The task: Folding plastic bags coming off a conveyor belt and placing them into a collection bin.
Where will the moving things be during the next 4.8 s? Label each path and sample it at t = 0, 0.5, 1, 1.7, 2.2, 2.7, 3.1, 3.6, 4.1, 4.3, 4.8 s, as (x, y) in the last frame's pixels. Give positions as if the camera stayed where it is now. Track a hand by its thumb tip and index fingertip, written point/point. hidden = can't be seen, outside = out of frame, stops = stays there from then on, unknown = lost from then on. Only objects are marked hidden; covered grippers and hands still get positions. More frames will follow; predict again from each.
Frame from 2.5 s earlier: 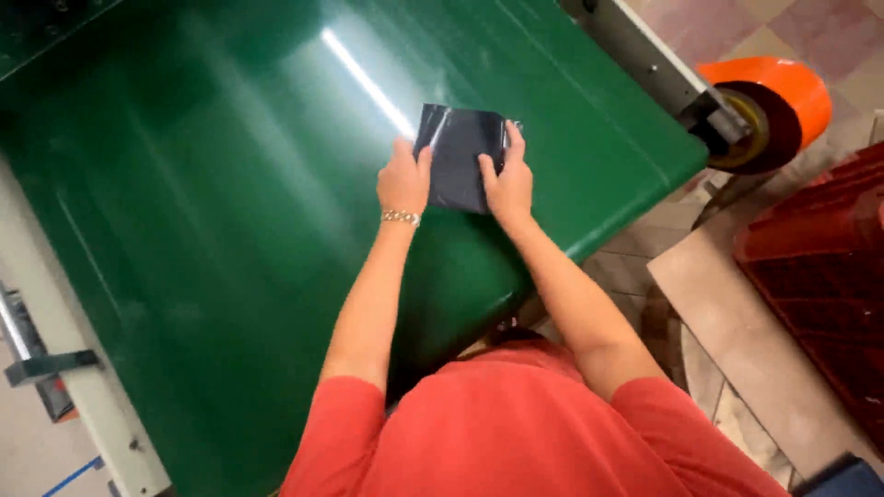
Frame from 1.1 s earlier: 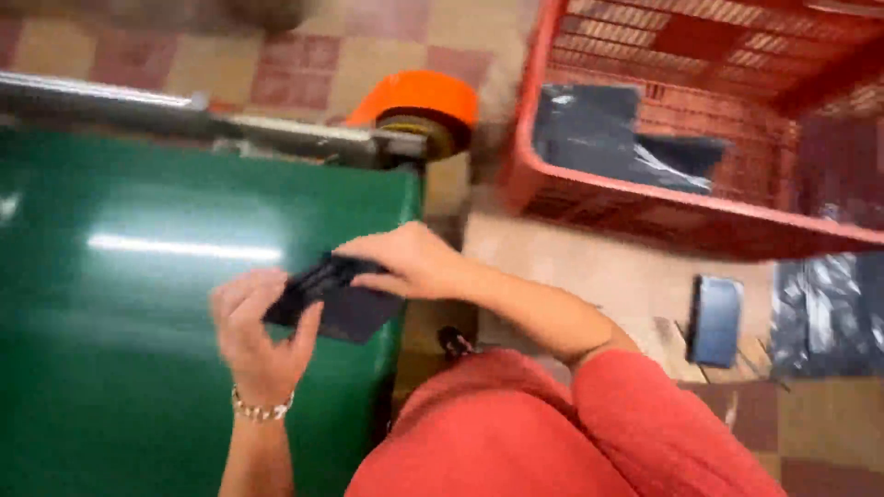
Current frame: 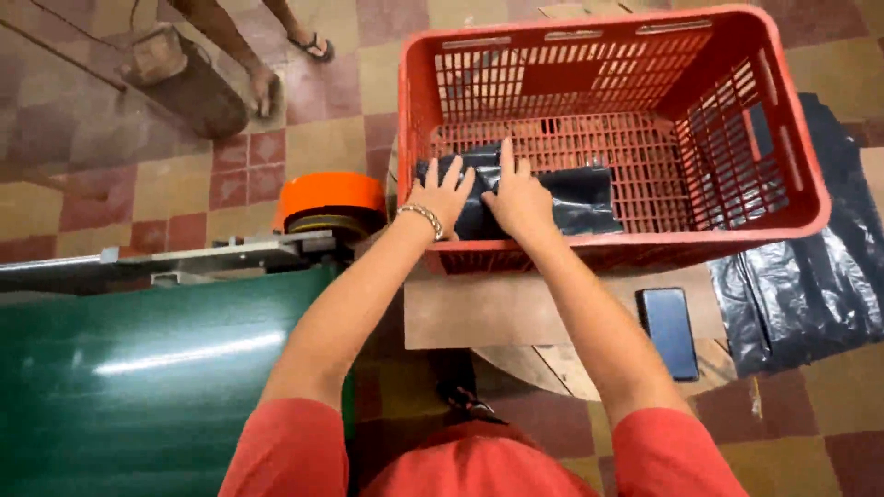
folded black plastic bag bundle: (467, 191) (482, 192) (429, 212) stops
left hand: (453, 246)/(469, 173) (473, 239)/(475, 179) outside/(249, 495) unknown
right hand: (484, 195)/(508, 142) (483, 200)/(507, 166) (350, 325)/(338, 288) outside outside outside outside (251, 426)/(236, 391) (287, 413)/(299, 378) (238, 429)/(240, 410) (262, 454)/(224, 452)

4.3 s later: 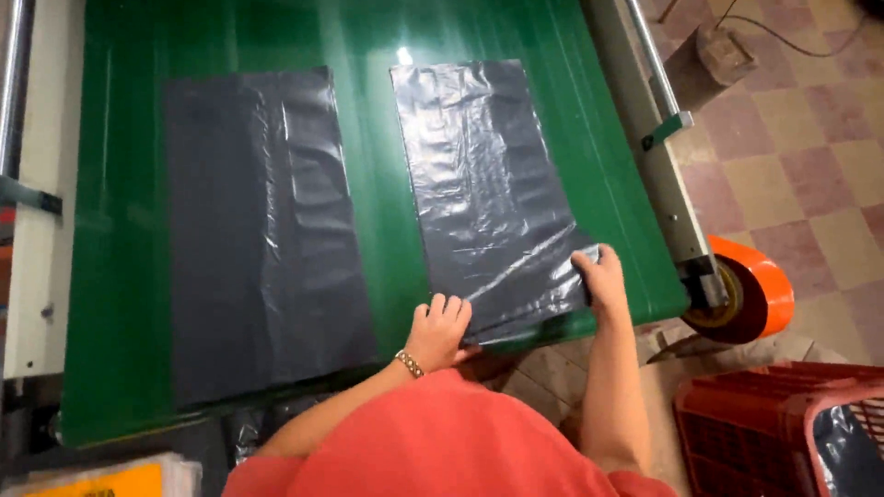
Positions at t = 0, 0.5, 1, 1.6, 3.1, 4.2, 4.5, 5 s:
black plastic bag: (486, 200) (475, 232) (464, 202) (461, 203) (466, 233) (501, 245) stops
left hand: (481, 349)/(464, 305) (430, 316)/(431, 305) (399, 156)/(386, 156) (469, 206)/(460, 199) (436, 282)/(431, 263) (444, 263)/(428, 244) (377, 376)/(341, 321) (336, 338)/(333, 322)
right hand: (569, 256)/(579, 252) (602, 303)/(585, 264) (520, 167)/(524, 163) (492, 154)/(495, 141) (500, 235)/(506, 201) (533, 287)/(537, 281) (393, 317)/(383, 295) (358, 316)/(325, 283)

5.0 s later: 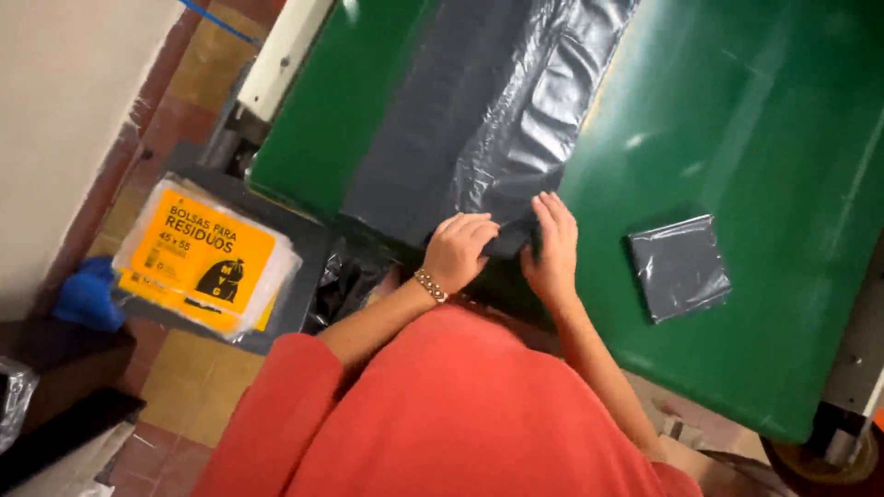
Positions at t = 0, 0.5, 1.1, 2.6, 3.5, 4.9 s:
black plastic bag: (483, 104) (493, 104) (488, 144) (473, 145) (476, 142) (513, 191)
left hand: (488, 248)/(498, 234) (356, 195)/(376, 185) (434, 121)/(424, 112) (411, 57)/(450, 77) (435, 180)/(442, 117) (532, 181)/(522, 168)
right hand: (526, 244)/(535, 199) (514, 223)/(506, 225) (573, 228)/(571, 228) (546, 162)/(546, 162) (531, 158)/(580, 126) (555, 234)/(575, 232)

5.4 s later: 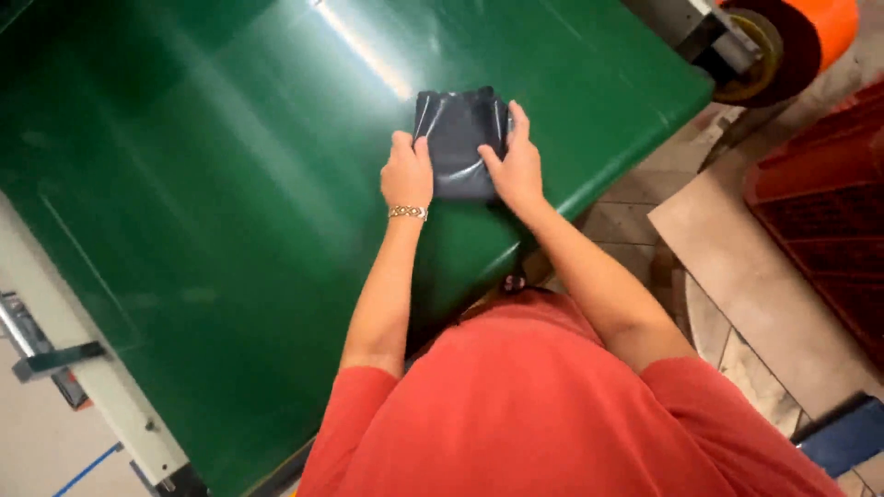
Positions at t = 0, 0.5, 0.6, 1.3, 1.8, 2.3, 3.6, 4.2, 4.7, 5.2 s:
black plastic bag: (461, 155) (458, 161) (458, 159) outside outside outside outside hidden hidden hidden
black plastic bag: (459, 142) (460, 151) (459, 150) outside outside outside outside stops
left hand: (421, 138)/(411, 146) (449, 128)/(413, 131) (447, 129)/(414, 130) (634, 130)/(634, 108) outside outside (613, 264)/(642, 234) (444, 362)/(446, 342) (415, 389)/(410, 377) (441, 330)/(434, 323)
right hand: (481, 149)/(513, 103) (487, 160)/(509, 109) (485, 157)/(511, 103) outside outside outside (627, 329)/(640, 308) (465, 361)/(462, 346) (452, 309)/(438, 301) (502, 214)/(492, 199)

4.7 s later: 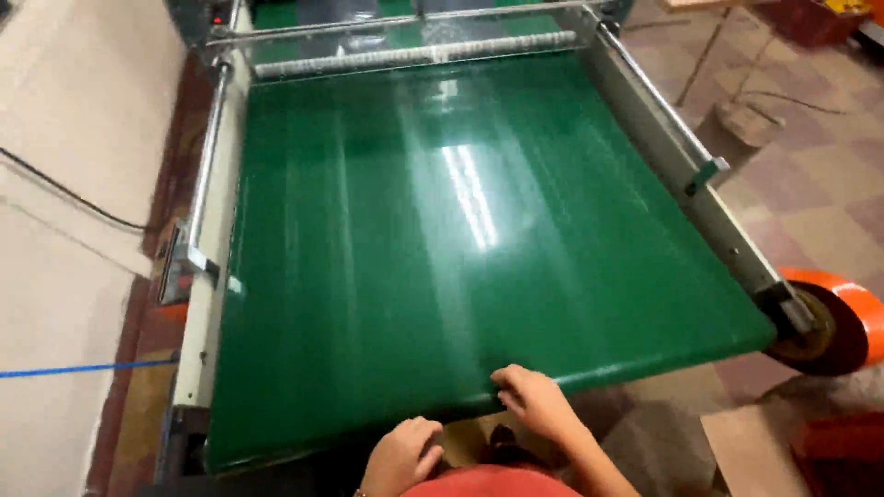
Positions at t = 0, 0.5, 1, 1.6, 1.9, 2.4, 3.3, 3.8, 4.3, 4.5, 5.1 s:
black plastic bag: hidden (489, 36) (489, 36) (566, 231) (563, 242) (568, 242) (527, 242) (528, 230) (542, 252) stops
left hand: (439, 448)/(440, 435) (485, 408)/(482, 399) (547, 377)/(543, 362) (565, 392)/(566, 335) (562, 389)/(560, 351) (541, 367)/(534, 366) (467, 211)/(454, 207) (492, 212)/(504, 228) (473, 254)/(471, 255) (474, 267)/(453, 248) (513, 308)/(500, 266)
right hand: (504, 395)/(495, 382) (575, 342)/(572, 327) (641, 317)/(649, 299) (630, 321)/(675, 302) (637, 321)/(658, 316) (682, 326)/(662, 303) (567, 196)/(575, 185) (557, 197)/(559, 183) (597, 271)/(593, 268) (599, 274)/(593, 267) (570, 253)/(585, 223)

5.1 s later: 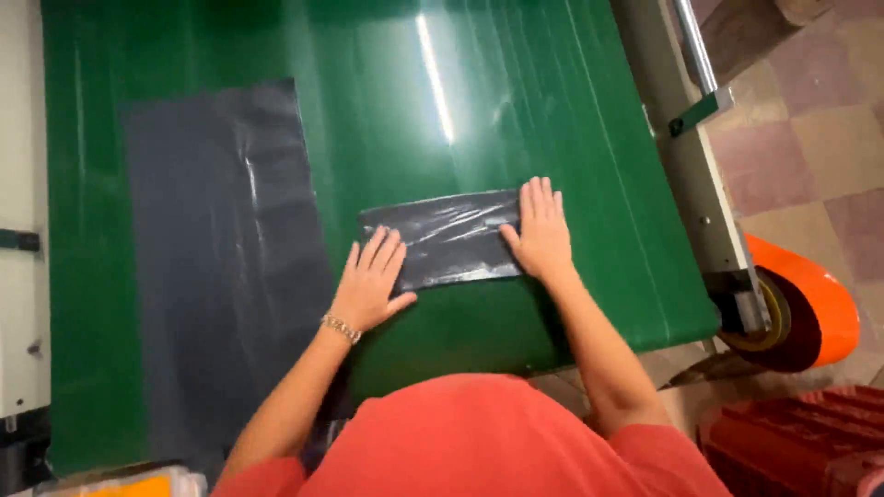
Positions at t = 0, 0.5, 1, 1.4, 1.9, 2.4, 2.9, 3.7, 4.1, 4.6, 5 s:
black plastic bag: (450, 240) (472, 265) (494, 247) stops
black plastic bag: (224, 269) (224, 269) (224, 269) (224, 269) (233, 281) (218, 284) (254, 276) (279, 241) (256, 263) (272, 270) (278, 270)
left hand: (418, 298)/(405, 245) (457, 244)/(460, 274) (451, 256)/(428, 233) (333, 435)/(306, 379) (307, 410)/(294, 391) (156, 440)/(165, 420) (139, 319)/(131, 313) (209, 219)/(213, 221) (92, 250)/(165, 241) (179, 289)/(142, 271) (254, 289)/(226, 251)
right hand: (499, 226)/(524, 186) (473, 312)/(466, 301) (536, 297)/(539, 290) (354, 376)/(342, 351) (331, 372)/(273, 359) (260, 409)/(258, 406) (341, 297)/(339, 290) (306, 170)/(313, 155) (286, 252)/(275, 256) (323, 289)/(314, 287) (242, 289)/(236, 247)

